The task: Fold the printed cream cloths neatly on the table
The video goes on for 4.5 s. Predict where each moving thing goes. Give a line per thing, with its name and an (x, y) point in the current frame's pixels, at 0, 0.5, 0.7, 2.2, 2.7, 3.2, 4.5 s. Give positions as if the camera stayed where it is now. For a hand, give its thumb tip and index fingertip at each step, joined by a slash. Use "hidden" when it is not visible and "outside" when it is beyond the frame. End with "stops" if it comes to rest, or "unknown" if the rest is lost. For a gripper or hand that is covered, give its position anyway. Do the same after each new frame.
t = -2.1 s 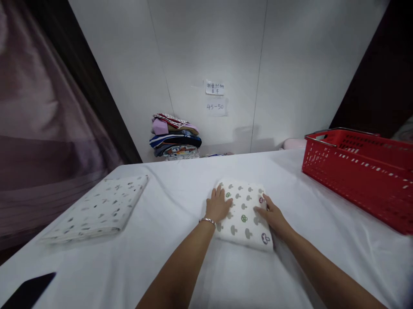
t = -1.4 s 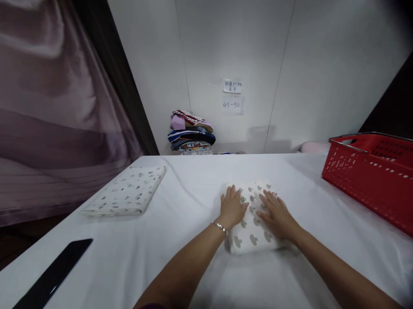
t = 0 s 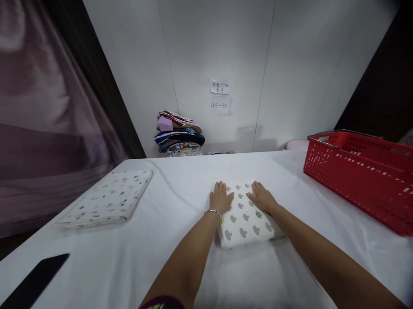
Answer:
cream cloth with gray mouse-head print: (248, 210) (247, 210) (247, 211) (256, 215) (255, 215) (269, 214) (270, 212)
left hand: (232, 193)/(225, 184) (219, 202)/(212, 197) (222, 206)/(215, 203) (222, 196)/(211, 193) (226, 202)/(210, 195) (239, 220)/(231, 214) (238, 208)/(235, 207)
right hand: (247, 193)/(251, 185) (267, 209)/(270, 197) (268, 212)/(271, 198) (262, 223)/(258, 206) unknown

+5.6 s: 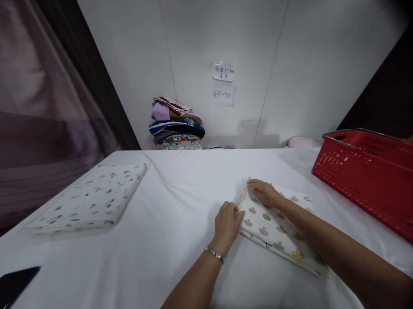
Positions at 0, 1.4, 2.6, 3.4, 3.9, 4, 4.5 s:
left hand: (241, 212)/(237, 214) (236, 210)/(238, 218) (235, 210)/(237, 217) (236, 210)/(236, 208) (240, 231)/(234, 215) (241, 235)/(234, 217) (260, 232)/(252, 213)
right hand: (254, 190)/(245, 189) (249, 187)/(244, 184) (245, 190)/(248, 181) (298, 223)/(302, 209) (301, 226)/(299, 210) (301, 227)/(298, 212) (286, 240)/(281, 221)

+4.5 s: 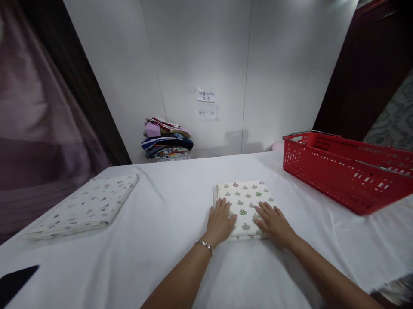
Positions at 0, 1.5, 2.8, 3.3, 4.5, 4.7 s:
cream cloth with gray mouse-head print: (247, 207) (247, 208) (247, 210) (248, 210) (257, 211) (255, 211)
left hand: (235, 216)/(229, 204) (237, 207)/(229, 195) (235, 199)/(226, 189) (236, 199)/(227, 189) (232, 215)/(224, 207) (225, 206)/(220, 202)
right hand: (255, 220)/(253, 208) (251, 197)/(252, 188) (245, 191)/(246, 183) (243, 190)/(245, 182) (280, 204)/(281, 196) (267, 203)/(265, 199)

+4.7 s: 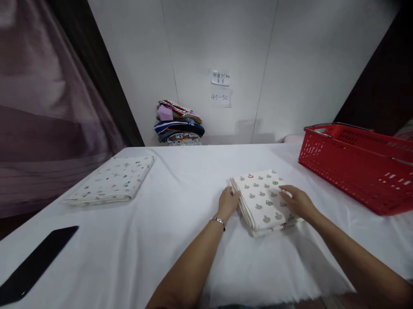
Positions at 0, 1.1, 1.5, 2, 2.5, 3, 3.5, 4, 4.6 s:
left hand: (238, 191)/(232, 188) (231, 181)/(233, 179) stops
right hand: (281, 193)/(278, 188) (238, 178)/(234, 178) (235, 178)/(231, 179) (235, 180)/(230, 180) (236, 178)/(232, 179) (237, 179)/(232, 176) (255, 211)/(252, 211) (251, 213)/(255, 216) (251, 210)/(254, 216)

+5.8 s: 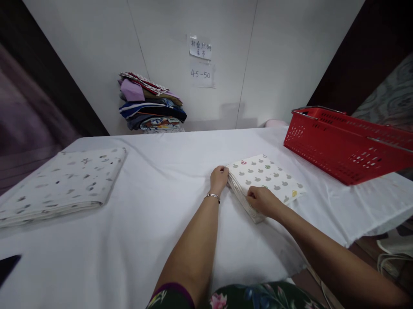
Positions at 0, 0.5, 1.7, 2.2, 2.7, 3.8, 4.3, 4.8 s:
right hand: (249, 197)/(250, 201) (251, 197)/(250, 201) (249, 198)/(249, 198) (248, 198)/(248, 202) (246, 196)/(246, 195) (249, 193)/(246, 191) (243, 184)/(240, 182) (240, 184)/(238, 185)

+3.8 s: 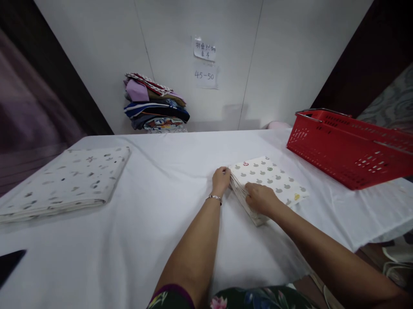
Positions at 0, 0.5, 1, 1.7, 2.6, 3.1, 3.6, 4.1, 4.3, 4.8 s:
cream cloth with gray mouse-head print: (267, 185) (266, 185) (265, 186) (266, 185) (261, 187) (259, 188) (260, 188) (257, 184) (250, 179) (251, 176)
left hand: (229, 171)/(229, 169) (229, 170)/(229, 169) (229, 169)/(229, 169) (238, 176)/(226, 162) (235, 177)/(225, 163) stops
right hand: (251, 195)/(248, 193) (245, 185)/(242, 184) (242, 186)/(240, 187) (242, 203)/(237, 195) (247, 172)/(245, 161) (249, 169)/(248, 160) (264, 164)/(264, 157) (269, 160)/(266, 157) (259, 158)/(260, 155) (273, 162)/(271, 167)

